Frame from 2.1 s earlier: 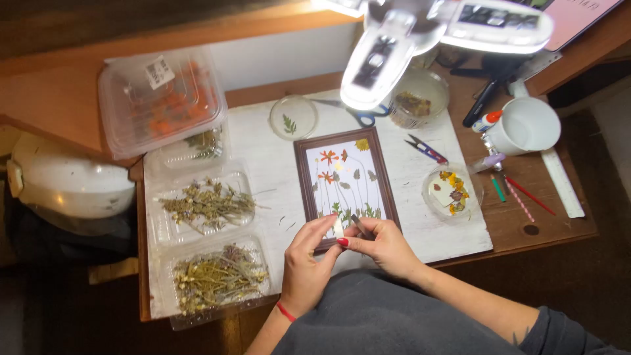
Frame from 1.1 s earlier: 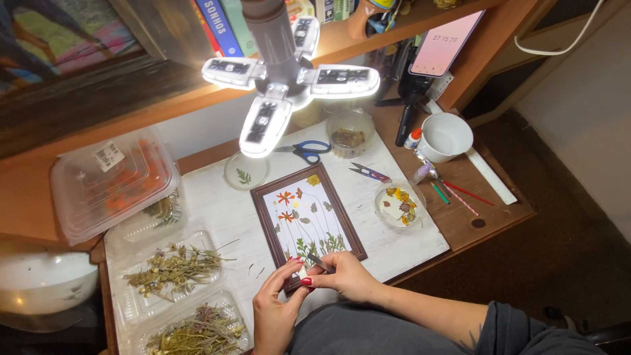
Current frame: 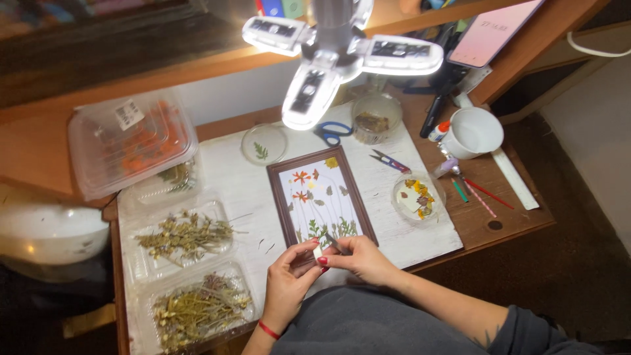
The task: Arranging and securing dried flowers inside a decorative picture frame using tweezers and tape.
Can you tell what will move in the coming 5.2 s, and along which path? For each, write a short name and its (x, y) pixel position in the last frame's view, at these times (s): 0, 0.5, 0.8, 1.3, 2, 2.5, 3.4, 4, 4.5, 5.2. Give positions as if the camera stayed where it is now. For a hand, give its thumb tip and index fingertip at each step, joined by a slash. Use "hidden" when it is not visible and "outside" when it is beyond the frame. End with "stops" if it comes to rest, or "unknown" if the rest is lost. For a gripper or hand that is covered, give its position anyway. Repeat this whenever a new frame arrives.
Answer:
small roll of tape: (318, 253) (315, 264) (311, 265) (308, 269) (301, 274) (294, 274) (294, 268) (302, 273) stops
metal tweezers: (335, 244) (355, 174) (349, 197) stops
blue-handled scissors: (325, 131) (325, 131) (325, 131) (325, 131) (303, 130) (304, 127) (354, 235) (357, 248) (348, 251) (346, 252)
left hand: (320, 266)/(316, 244) (320, 273)/(315, 252) (317, 276)/(311, 253) (315, 280)/(309, 257) (308, 282)/(301, 260) (302, 282)/(295, 258) (301, 278)/(294, 255) (307, 282)/(302, 257) (311, 285)/(307, 263) (310, 285)/(305, 264)
right hand: (326, 260)/(323, 258) (371, 176)/(374, 171) (363, 174)/(370, 171) (335, 149)/(334, 139) (324, 139)/(318, 131) (324, 131)/(318, 116) (376, 242)/(352, 227) (387, 256)/(356, 235) (380, 259)/(353, 239) (378, 258)/(348, 239)

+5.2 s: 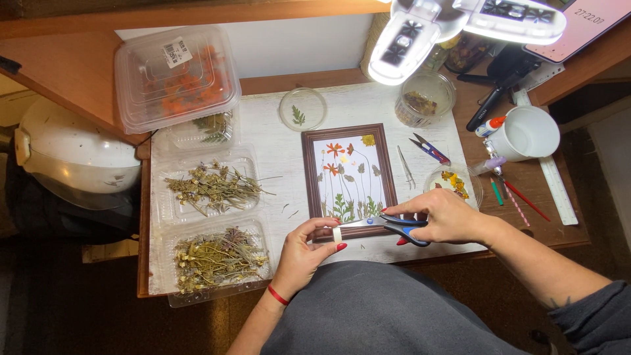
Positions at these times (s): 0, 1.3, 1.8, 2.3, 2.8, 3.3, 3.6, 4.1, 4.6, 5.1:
small roll of tape: (337, 235) hidden hidden hidden (291, 207) stops
blue-handled scissors: (382, 221) (350, 86) (351, 93) (356, 93) stops
small snippet of tape: hidden hidden (306, 190) (316, 184) (326, 192) (327, 194) (326, 193) (323, 193) stops
left hand: (340, 245)/(339, 224) (297, 217)/(296, 194) (301, 204)/(305, 191) (310, 200)/(313, 184) (320, 205)/(324, 190) (319, 205)/(325, 190) (318, 206)/(324, 191) (314, 207)/(321, 191) stops
right hand: (412, 233)/(384, 209) (361, 102)/(367, 85) (376, 100)/(369, 88) (337, 187)/(329, 192) (338, 194)/(326, 197) (337, 196)/(325, 198) (336, 195)/(324, 197) (334, 196)/(322, 198) stops

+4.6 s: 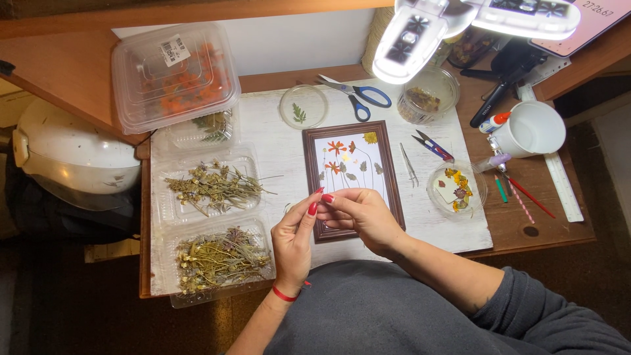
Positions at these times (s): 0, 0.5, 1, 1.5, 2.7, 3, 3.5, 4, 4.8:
metal tweezers: (409, 165) (409, 165) (409, 165) (409, 165) (409, 165) (408, 154) (413, 134) (388, 175) (379, 182)
small snippet of tape: (321, 195) (320, 198) (323, 199) (330, 196) (337, 200) (336, 200) (338, 197) (343, 193) (338, 198)
left hand: (312, 209)/(319, 193) (310, 211)/(318, 195) (313, 212)/(322, 195) (319, 214)/(326, 198) (307, 209)/(332, 200) (306, 211)/(332, 202) (296, 207)/(331, 200) stops
right hand: (333, 197)/(321, 200) (332, 200)/(321, 203) (333, 199)/(323, 203) (417, 211)/(418, 210) (414, 164)/(424, 166) (412, 167)/(420, 163) (409, 146)/(408, 149) (363, 191)/(364, 184) (358, 197)/(357, 189)

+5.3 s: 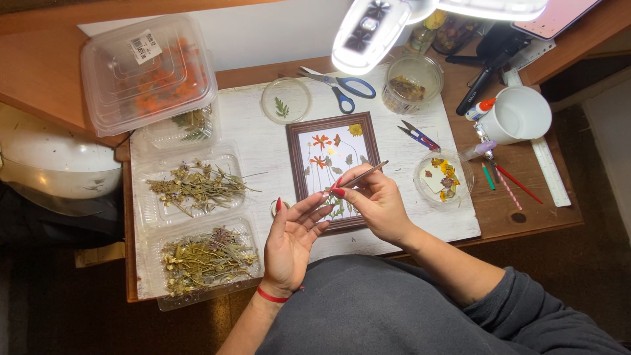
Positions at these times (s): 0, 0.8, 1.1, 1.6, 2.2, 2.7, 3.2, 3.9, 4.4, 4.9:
metal tweezers: (359, 177) (357, 174) (360, 171) (361, 167) (358, 170) (358, 170) (356, 165) (357, 167) (384, 133) (382, 112)
left hand: (280, 205)/(318, 196) (286, 206)/(319, 194) (287, 206)/(312, 185) (288, 202)/(320, 191) (288, 204)/(322, 192) (294, 204)/(318, 186) (294, 204)/(324, 190) (297, 202)/(325, 189) (326, 203)/(324, 186) (335, 149)/(330, 140)
right hand: (341, 192)/(341, 184) (338, 194)/(338, 189) (342, 191)/(341, 186) (347, 183)/(345, 173) (340, 186)/(340, 184) (340, 188)/(341, 183) (344, 182)/(342, 174) (344, 183)/(343, 179) (366, 149)/(366, 143) (369, 127)/(370, 124)

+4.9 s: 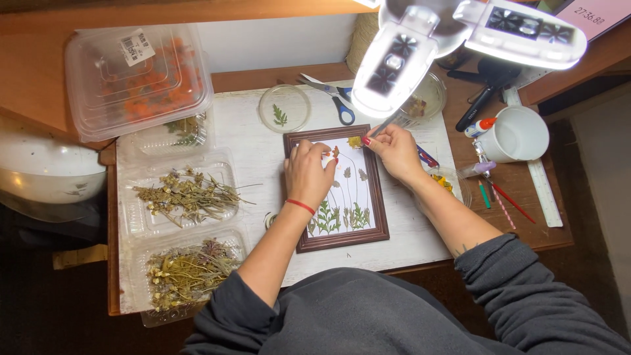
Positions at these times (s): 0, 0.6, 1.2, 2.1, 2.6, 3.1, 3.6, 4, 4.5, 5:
metal tweezers: (381, 127) (394, 130) (389, 130) (383, 153) (381, 153) (388, 148) (365, 144) (358, 147) (357, 149) (364, 144)
small snippet of tape: hidden hidden hidden (351, 171) (350, 174) (346, 174) (330, 179) (328, 180) (327, 182) (323, 183)
left hand: (333, 163)/(328, 153) (331, 182)/(330, 178) (324, 175)/(323, 168) (345, 185)/(347, 173) (345, 182)/(348, 177) (344, 181)/(345, 176) (327, 186)/(330, 177) (325, 188)/(328, 179) (325, 194)/(327, 181) (322, 197)/(324, 183)
right hand: (367, 141)/(368, 138) (380, 142)/(381, 141) (375, 144)/(376, 142) (369, 165)/(369, 159) (367, 167)/(366, 161) (372, 161)/(372, 154) (358, 155)/(361, 148) (354, 158)/(362, 156) (354, 159)/(363, 159) (359, 157)/(366, 157)

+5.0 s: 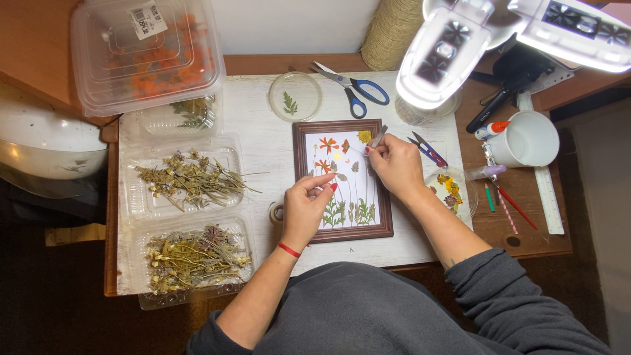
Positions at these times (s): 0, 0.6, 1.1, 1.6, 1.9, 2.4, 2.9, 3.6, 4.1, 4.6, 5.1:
metal tweezers: (378, 138) (478, 75) (466, 82) (487, 74) (420, 125) (376, 152) (378, 152) (383, 140) (381, 136) stops
small snippet of tape: (333, 175) (334, 175) (338, 176) (342, 176) (348, 175) (351, 175) (353, 175) (359, 151) (356, 148) stops
rust-colored dried flower on a long thin stem: (363, 155) (406, 134) (440, 116) stops
left hand: (331, 189)/(334, 175) (331, 190)/(333, 175) (336, 190)/(340, 176) (339, 190)/(342, 176) (343, 190)/(348, 176) (346, 193)/(350, 178) (346, 195)/(349, 178) (320, 181)/(322, 153) (323, 166)/(335, 140) (336, 164)/(348, 136) (338, 164)/(351, 137)
right hand: (371, 151)/(378, 151) (456, 93)/(460, 98) (456, 81)/(461, 82) (465, 78)/(470, 73) (406, 133)/(405, 125) (369, 164)/(364, 154) (367, 165)/(366, 159) (369, 146)/(372, 144) (368, 143)/(372, 141) stops

